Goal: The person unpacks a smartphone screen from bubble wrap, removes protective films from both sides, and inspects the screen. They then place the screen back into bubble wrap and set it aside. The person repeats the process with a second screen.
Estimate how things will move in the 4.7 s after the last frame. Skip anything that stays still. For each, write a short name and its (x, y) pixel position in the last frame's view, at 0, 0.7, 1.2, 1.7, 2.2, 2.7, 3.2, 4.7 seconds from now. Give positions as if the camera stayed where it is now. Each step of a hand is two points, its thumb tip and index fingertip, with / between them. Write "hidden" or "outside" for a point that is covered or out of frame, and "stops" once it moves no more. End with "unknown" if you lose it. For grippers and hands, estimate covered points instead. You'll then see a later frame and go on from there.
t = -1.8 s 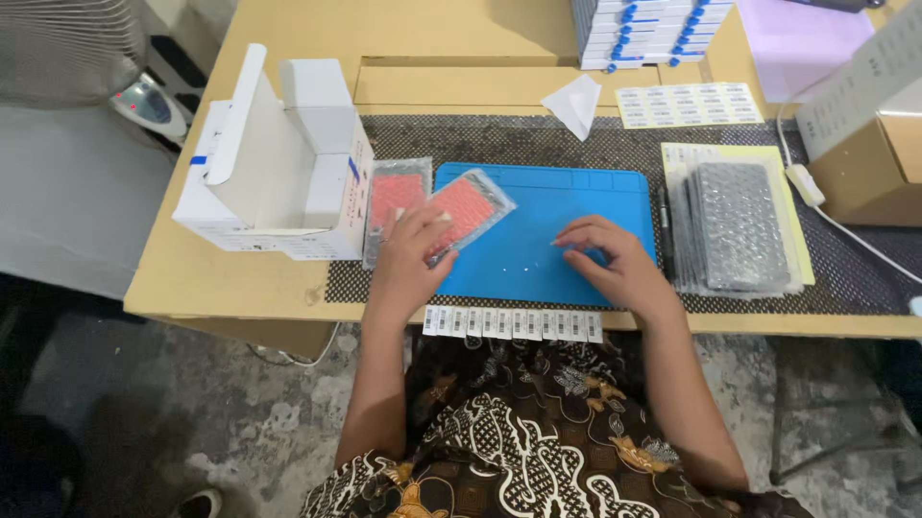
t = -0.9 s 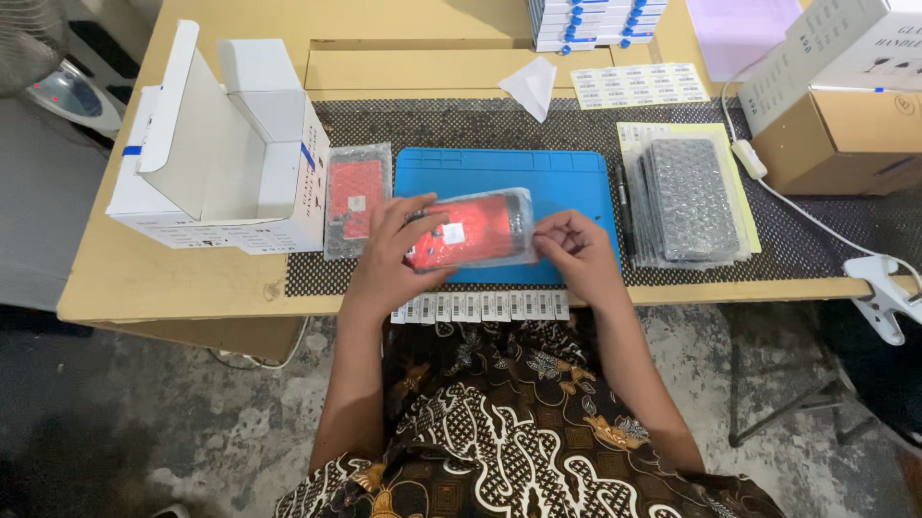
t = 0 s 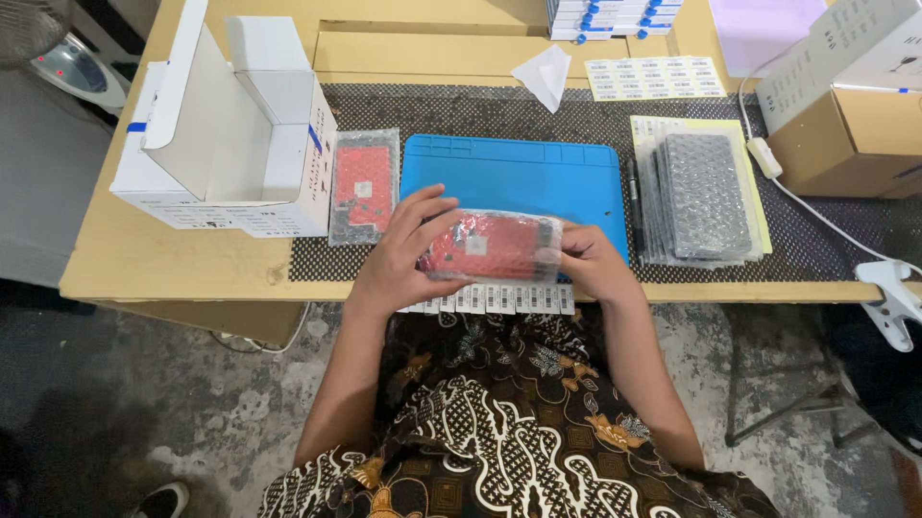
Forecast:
smartphone screen with red backing: (490, 246) (521, 241) (532, 251) (513, 254) (580, 252) (647, 234) (646, 240) (555, 256)
clear bubble wrap sleeve: (491, 246) (486, 240) (483, 247) (488, 253) (481, 247) (465, 200) (445, 199) (445, 209)
left hand: (478, 280)/(466, 213) (476, 276)/(450, 201) (470, 283)/(450, 210) (481, 293)/(473, 223) (474, 290)/(465, 214) (467, 250)/(420, 220) (435, 240)/(417, 199) (531, 303)/(536, 275)
right hand: (533, 253)/(523, 259) (585, 238)/(581, 255) (592, 253)/(586, 265) (567, 255)/(565, 275) (642, 249)/(634, 259) (730, 239)/(707, 239) (729, 238)/(713, 250) (559, 314)/(559, 267)

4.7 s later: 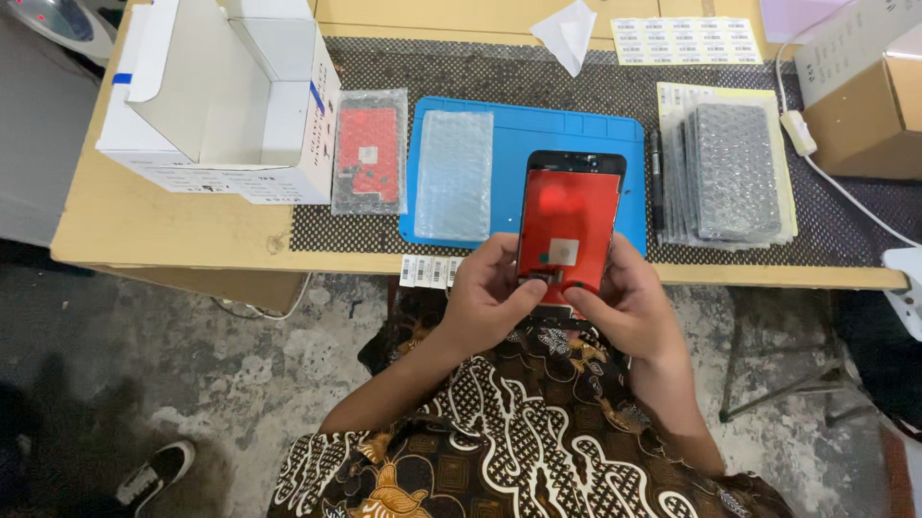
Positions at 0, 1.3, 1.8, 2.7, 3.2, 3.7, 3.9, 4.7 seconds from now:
left hand: (543, 279)/(549, 250) (541, 287)/(539, 263) (549, 300)/(537, 259) (528, 268)/(541, 248) (535, 272)/(560, 245) (549, 288)/(569, 241) (557, 288)/(563, 248) (568, 304)/(568, 244)
right hand: (570, 291)/(572, 242) (565, 313)/(571, 251) (569, 301)/(570, 245) (562, 294)/(566, 234) (567, 286)/(587, 227) (552, 291)/(590, 216) (569, 283)/(594, 216) (556, 288)/(584, 206)

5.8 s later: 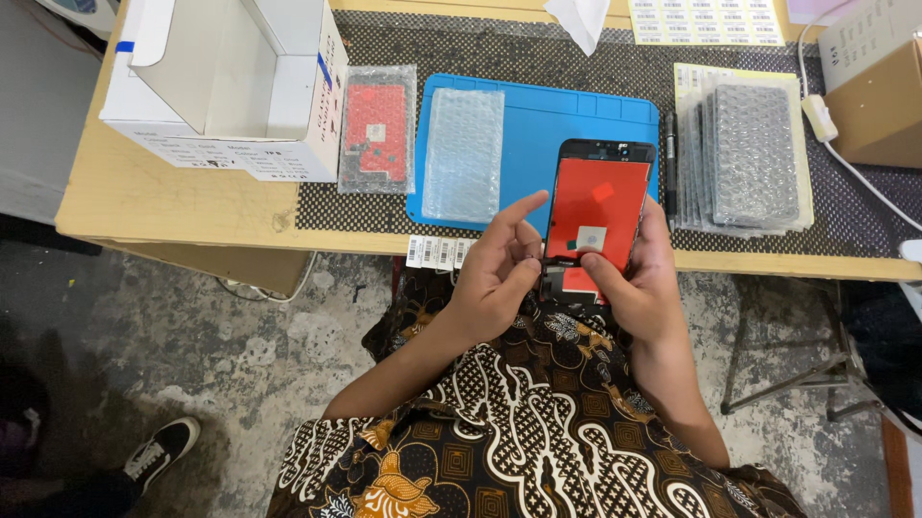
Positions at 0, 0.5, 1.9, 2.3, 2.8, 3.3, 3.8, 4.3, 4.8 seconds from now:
smartphone screen with red backing: (596, 220) (600, 219) (612, 219) (599, 204) (585, 190) (585, 187) (583, 184) (576, 186) (568, 179)
small dark green sticker: hidden hidden hidden hidden (597, 236) (596, 235) (594, 234) (586, 236) (579, 229)
left hand: (532, 257)/(541, 191) (531, 257)/(536, 199) (568, 293)/(588, 242) (560, 279)/(579, 220) (550, 281)/(562, 209) (550, 272)/(561, 208) (549, 269)/(559, 204) (552, 267)/(550, 202) (549, 263)/(546, 197)
right hand: (587, 256)/(616, 187) (593, 255)/(624, 194) (605, 253)/(637, 190) (607, 252)/(644, 175) (580, 262)/(619, 180) (575, 262)/(612, 193) (560, 268)/(608, 182) (569, 262)/(608, 182) (582, 266)/(610, 184)

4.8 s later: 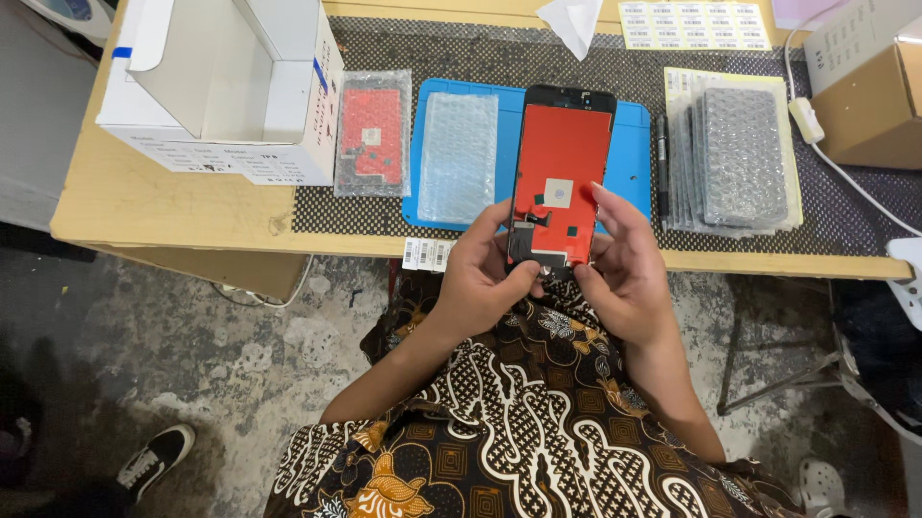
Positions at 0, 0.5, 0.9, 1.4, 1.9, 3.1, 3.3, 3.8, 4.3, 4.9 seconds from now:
left hand: (542, 264)/(539, 200) (540, 264)/(535, 199) (536, 264)/(532, 203) (547, 260)/(539, 200) (550, 261)/(538, 199) (536, 242)/(523, 202) (536, 243)/(521, 202) (541, 242)/(526, 198) (534, 234)/(519, 189) (534, 244)/(512, 190)
right hand: (575, 267)/(601, 186) (570, 255)/(592, 198) (577, 249)/(579, 230) (569, 246)/(572, 243) (572, 243)/(575, 243) (551, 251)/(576, 281) (548, 251)/(573, 283) (551, 255)/(582, 292) (553, 260)/(585, 297) (553, 267)/(565, 300)

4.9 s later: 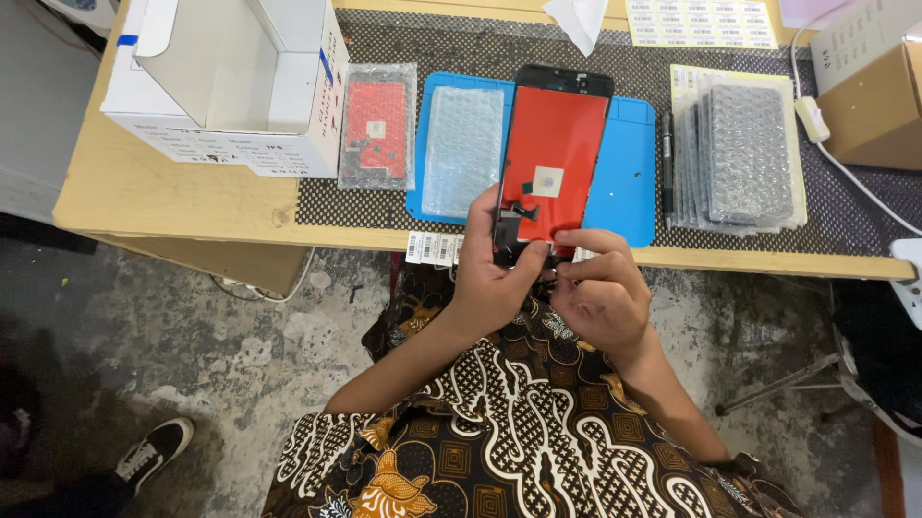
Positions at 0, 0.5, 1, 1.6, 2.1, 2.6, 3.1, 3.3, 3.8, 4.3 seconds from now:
smartphone screen with red backing: (552, 167) (537, 158) (517, 151) (535, 158) (541, 159) (535, 158) (533, 157) (532, 160) (555, 173) (555, 175)
small dark green sticker: hidden hidden hidden (559, 261) hidden hidden hidden hidden (574, 269) (567, 243)
left hand: (537, 238)/(515, 183) (535, 233)/(508, 173) (537, 251)/(489, 174) (547, 258)/(499, 180) (550, 262)/(506, 187) (548, 260)/(502, 186) (541, 258)/(504, 188) (527, 249)/(501, 189) (539, 256)/(519, 195) (539, 252)/(521, 189)
right hand: (555, 260)/(567, 294) (553, 273)/(578, 304) (534, 277)/(551, 300) (556, 267)/(548, 278) (556, 267)/(553, 291) (556, 265)/(566, 246) (556, 267)/(548, 279) (556, 275)/(548, 285) (615, 285)/(564, 265) (580, 272)/(569, 244)

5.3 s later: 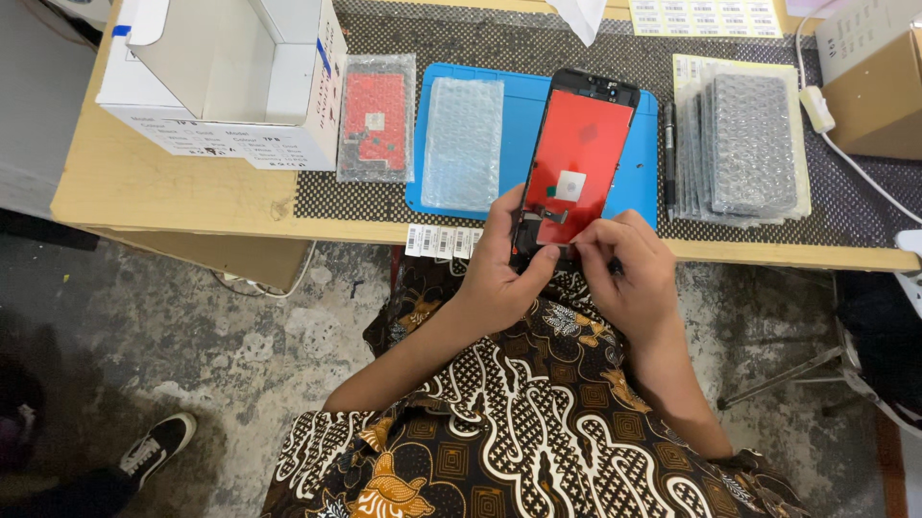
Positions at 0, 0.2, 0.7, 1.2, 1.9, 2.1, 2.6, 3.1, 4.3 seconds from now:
smartphone screen with red backing: (575, 173) (574, 170) (574, 173) (563, 167) (556, 162) (560, 160) (571, 160) (584, 161) (591, 163)
small dark green sticker: hidden hidden hidden (565, 238) (560, 218) (559, 211) (577, 212) (592, 214) (598, 217)
left hand: (551, 248)/(541, 189) (551, 246)/(539, 186) (567, 263)/(543, 188) (553, 241)/(525, 177) (537, 213)/(514, 178) (537, 222)/(521, 181) (526, 234)/(532, 173) (536, 245)/(543, 175) (544, 243)/(550, 177)
right hand: (581, 235)/(579, 236) (587, 236)/(582, 237) (583, 232)/(582, 232) (585, 245)/(587, 227) (559, 251)/(555, 226) (562, 245)/(563, 205) (570, 241)/(634, 162) (573, 249)/(641, 168) (577, 252)/(641, 180)

